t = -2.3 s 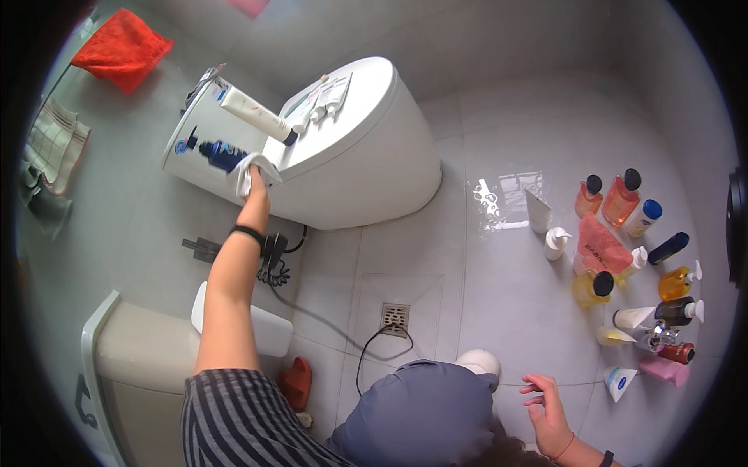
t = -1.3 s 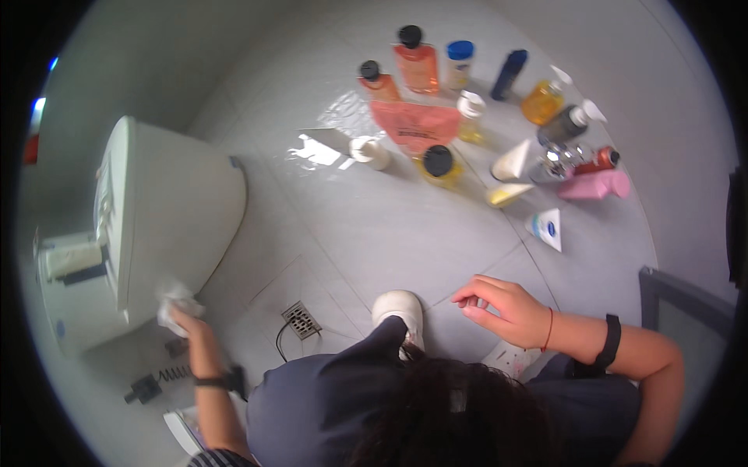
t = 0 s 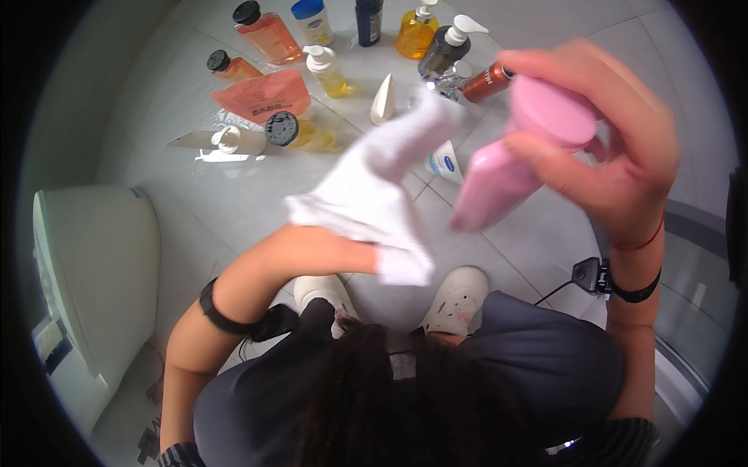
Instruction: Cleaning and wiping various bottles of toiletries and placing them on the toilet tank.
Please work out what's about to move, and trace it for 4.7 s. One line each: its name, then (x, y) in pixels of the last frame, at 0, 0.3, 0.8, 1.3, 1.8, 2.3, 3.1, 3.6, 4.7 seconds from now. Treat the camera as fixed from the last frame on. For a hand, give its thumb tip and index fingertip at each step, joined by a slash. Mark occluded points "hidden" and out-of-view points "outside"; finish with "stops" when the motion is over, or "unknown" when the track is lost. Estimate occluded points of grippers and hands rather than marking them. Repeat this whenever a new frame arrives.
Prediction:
white cloth: (372, 193) (337, 213) (288, 182) (272, 180) (203, 184) (322, 187) (245, 161) (311, 224) (213, 285)
large pink bottle: (520, 158) (342, 170) (306, 174) (288, 195) (261, 243) (258, 132) (224, 107) (212, 129) (94, 346)
left hand: (391, 267)/(406, 203) (356, 206)/(373, 182) (265, 192)/(301, 156) (245, 171)/(263, 123) (176, 162)/(248, 105) (345, 188)/(345, 153) (247, 149)/(231, 110) (366, 187)/(368, 149) (259, 281)/(239, 229)
right hand: (523, 134)/(511, 58) (433, 158)/(429, 50) (391, 266)/(370, 205) (399, 257)/(387, 222) (423, 299)/(399, 271) (349, 235)/(339, 200) (367, 156)/(326, 195) (389, 199)/(398, 209) (243, 329)/(152, 239)

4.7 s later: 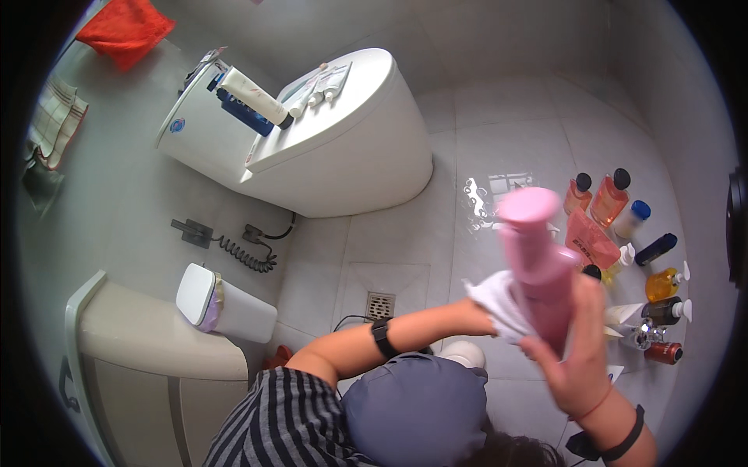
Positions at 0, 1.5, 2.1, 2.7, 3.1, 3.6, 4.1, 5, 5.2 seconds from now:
white cloth: (500, 304) (322, 225) (530, 306) (518, 342) (512, 398) (526, 365) (522, 296) (553, 318) (563, 325)
large pink bottle: (543, 274) (261, 128) stops
clear yellow bottle with black cap: (588, 276) (588, 276) (588, 276) (588, 276) (588, 276) (588, 276) (586, 300) (580, 317) (571, 335)
left hand: (532, 337)/(552, 304) (330, 204)/(330, 199) (546, 256)/(552, 219) (509, 364)/(528, 365) (486, 393)/(519, 399) (512, 379)/(540, 377) (539, 317)/(554, 290) (566, 311)/(579, 279) (549, 283)/(578, 285)
right hand: (522, 350)/(568, 272) (531, 385)/(548, 357) (626, 357)/(638, 337) (570, 338)/(577, 303) (545, 378)/(547, 367) (550, 346)/(550, 320) (588, 308)/(590, 286) (545, 389)/(556, 355) (560, 398)/(547, 367)

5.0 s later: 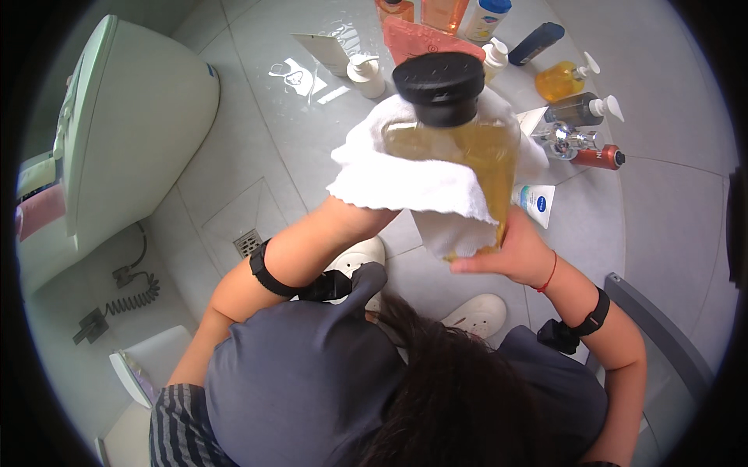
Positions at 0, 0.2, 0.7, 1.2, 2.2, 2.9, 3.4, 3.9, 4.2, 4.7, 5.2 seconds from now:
white cloth: (409, 181) (427, 192) (395, 161) (414, 165) (428, 181) (352, 149) (426, 249) (425, 234) (258, 195) (60, 194) (80, 199)
clear yellow bottle with black cap: (456, 158) (454, 191) (470, 192) (482, 235) (451, 137) (481, 170) (489, 224) (491, 215) (242, 128) (34, 200) (45, 184)
left hand: (423, 164)/(425, 106) (361, 140)/(422, 118) (446, 151)/(444, 85) (441, 160)/(447, 137) (451, 184)/(469, 164) (384, 188)/(361, 102) (473, 232)/(474, 175) (451, 259)/(467, 228) (254, 180)/(262, 125) (40, 178)/(48, 170) (81, 166)/(75, 174)
right hand: (458, 271)/(451, 213) (486, 276)/(449, 233) (488, 277)/(471, 242) (490, 286)/(482, 253) (502, 192)/(520, 137) (583, 206)/(576, 169) (532, 157)/(529, 157) (558, 147)/(555, 112) (482, 178)/(491, 68) (423, 274)/(416, 225) (435, 280)/(431, 240)

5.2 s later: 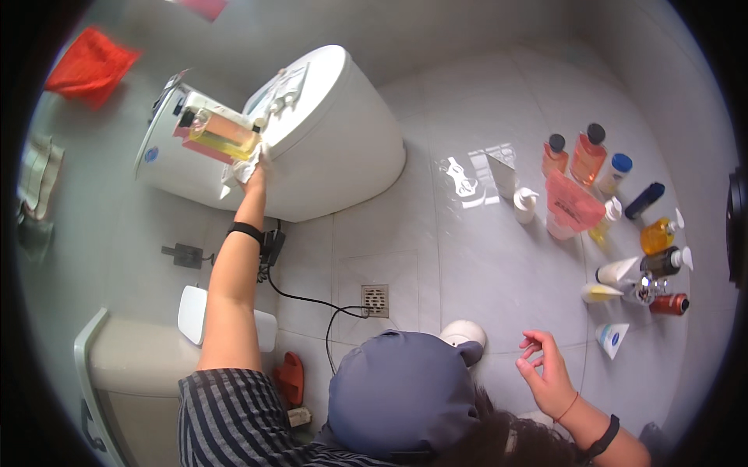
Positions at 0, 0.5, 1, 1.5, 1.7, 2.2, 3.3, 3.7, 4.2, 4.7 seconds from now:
white cloth: (243, 172) (303, 213) (508, 282) (529, 268) (534, 257) (543, 265) (526, 244) (563, 241) (526, 282) (536, 266)
left hand: (259, 150)/(247, 151) (316, 187)/(317, 186) (502, 293)/(521, 265) (538, 295)/(549, 286) (540, 260)/(552, 267) (534, 282)/(559, 259) (514, 216)/(549, 226) (531, 238)/(559, 246) (564, 295)/(579, 271) (561, 235)/(580, 228)
right hand: (518, 361)/(526, 332) (534, 352)/(534, 341) (612, 291)/(612, 284) (526, 295)/(546, 266) (538, 276)/(548, 265) (562, 277)/(567, 270) (530, 256)/(531, 238) (524, 269)/(524, 256) (558, 248)/(559, 234) (576, 224)/(583, 218)

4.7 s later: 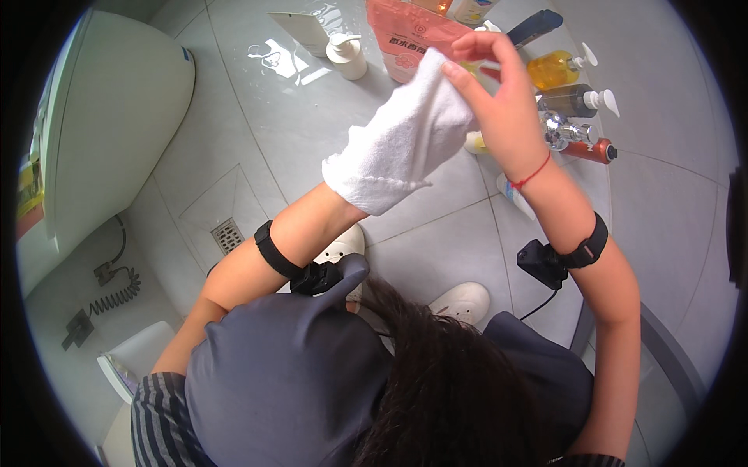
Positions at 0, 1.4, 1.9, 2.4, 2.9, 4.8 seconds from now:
white cloth: (397, 138) (353, 143) (436, 114) (408, 111) (418, 130) (410, 162)
pink and white refill pouch: (415, 39) (407, 125) (356, 201) (408, 188) (419, 211) hidden
left hand: (425, 87)/(455, 73) (375, 130)/(375, 116) (394, 223)/(400, 202) (423, 203)/(434, 187) (412, 191)/(428, 179) (457, 181)/(472, 151)
right hand: (448, 67)/(458, 57) (390, 123)/(404, 117) (392, 263)/(358, 186) (454, 261)/(433, 175) (500, 259)/(488, 259) unknown

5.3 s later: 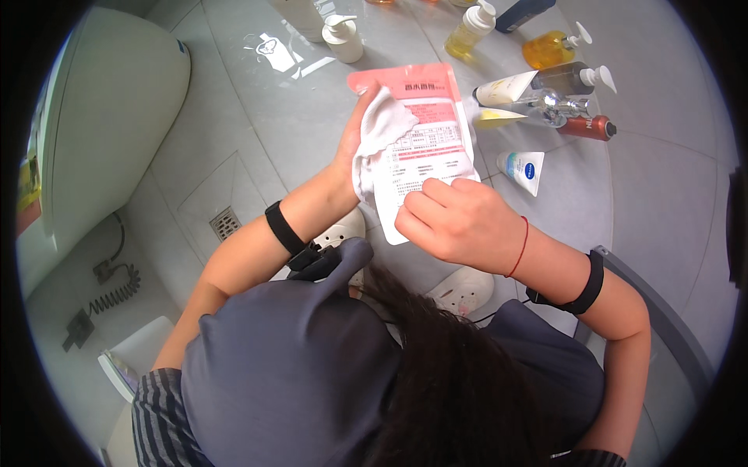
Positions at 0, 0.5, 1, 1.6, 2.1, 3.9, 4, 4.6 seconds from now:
white cloth: (381, 134) (373, 153) (204, 209) hidden (51, 227) (391, 165) (395, 164) (395, 179)
pink and white refill pouch: (418, 146) (423, 142) (233, 130) hidden hidden hidden hidden hidden
left hand: (379, 77)/(437, 91) (398, 100)/(417, 97) (191, 165)/(204, 143) unknown
right hand: (431, 219)/(425, 214) (441, 230)/(443, 232) (431, 257)/(407, 245) (415, 284)/(394, 279) (416, 283)/(401, 273) (467, 137)/(467, 105) (482, 123)/(484, 94) (466, 176)/(468, 153)

